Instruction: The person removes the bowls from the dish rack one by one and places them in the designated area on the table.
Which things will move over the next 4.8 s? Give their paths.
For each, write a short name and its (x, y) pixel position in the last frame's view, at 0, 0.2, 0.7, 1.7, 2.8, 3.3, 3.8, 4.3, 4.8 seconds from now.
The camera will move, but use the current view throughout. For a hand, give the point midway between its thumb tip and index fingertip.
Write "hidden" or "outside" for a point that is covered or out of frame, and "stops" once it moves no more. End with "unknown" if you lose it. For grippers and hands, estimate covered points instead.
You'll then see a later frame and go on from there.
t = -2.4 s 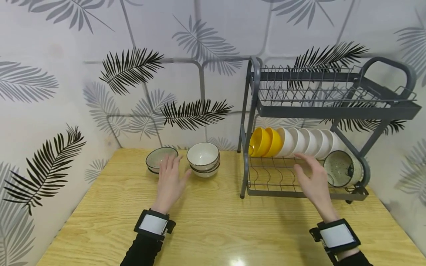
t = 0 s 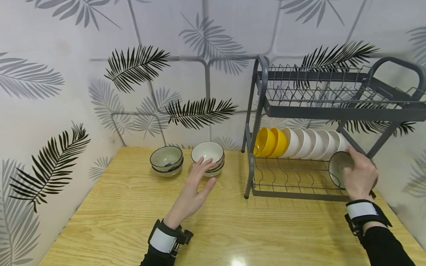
gray-green ceramic bowl with blue rim: (345, 170) (343, 169) (341, 165) (331, 164) (309, 180) (289, 189) (265, 191) (255, 191) (249, 194)
left hand: (217, 168) (217, 168) (216, 169) (215, 169) (218, 169) (226, 175) (243, 194) (243, 195) (243, 212)
right hand: (342, 154) (339, 154) (334, 152) (342, 149) (308, 162) (288, 168) (264, 168) (256, 168) (250, 171)

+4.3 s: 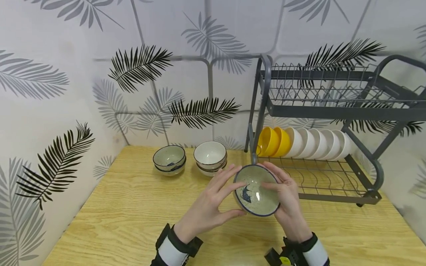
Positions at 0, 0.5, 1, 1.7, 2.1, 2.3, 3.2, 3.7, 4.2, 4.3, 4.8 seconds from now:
gray-green ceramic bowl with blue rim: (258, 191) (252, 194) (249, 193) (229, 175) (204, 162) (193, 157) (170, 151) stops
left hand: (245, 195) (245, 211) (247, 212) (232, 193) (212, 177) (204, 168) (185, 156) (184, 159) (185, 159) (185, 158) (193, 156)
right hand: (258, 168) (253, 171) (251, 169) (262, 162) (262, 163) (262, 163) (263, 163) (263, 163) (264, 164) stops

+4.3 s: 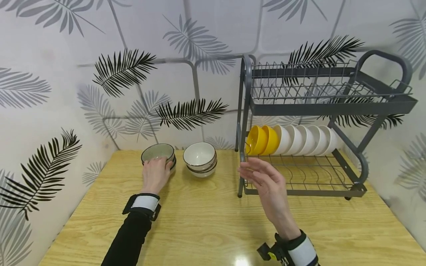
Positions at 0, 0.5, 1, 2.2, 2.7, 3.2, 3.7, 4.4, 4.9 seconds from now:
left hand: (175, 160) (182, 157) (198, 161) (208, 165) stops
right hand: (249, 162) (252, 161) (254, 159) (249, 138) (247, 135) (247, 134) (248, 132) (242, 124) (246, 124)

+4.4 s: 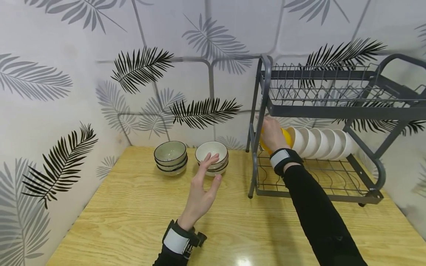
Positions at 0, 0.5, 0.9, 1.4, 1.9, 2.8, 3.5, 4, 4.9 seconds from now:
yellow bowl: (266, 137) (265, 136) (266, 137) (270, 138) (276, 142) (277, 164) (254, 192) (251, 195) (209, 190)
left hand: (221, 164) (221, 164) (220, 164) (221, 164) (222, 165) (233, 171) (256, 211) (253, 213) (217, 199)
right hand: (255, 125) (259, 124) (262, 126) (269, 125) (280, 128) (282, 146) (258, 171) (254, 173) (245, 175)

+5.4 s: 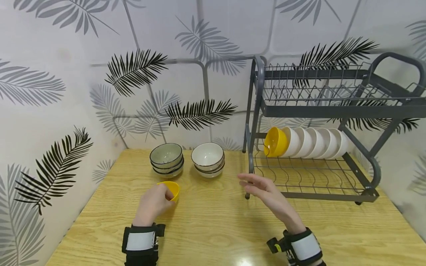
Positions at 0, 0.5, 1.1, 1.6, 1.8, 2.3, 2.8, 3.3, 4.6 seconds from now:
right hand: (240, 177) (241, 177) (245, 174) (257, 165) (259, 162) (263, 150) (266, 142) (263, 142) (262, 143)

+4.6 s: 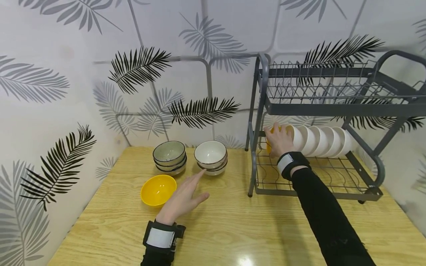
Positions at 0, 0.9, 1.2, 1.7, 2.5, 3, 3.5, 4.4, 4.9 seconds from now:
yellow bowl: (278, 139) (277, 134) (276, 132) (275, 131) (276, 154) (260, 179) (252, 189) (208, 178) (180, 171)
right hand: (264, 141) (264, 135) (263, 134) (265, 132) (272, 150) (256, 171) (247, 180) stops

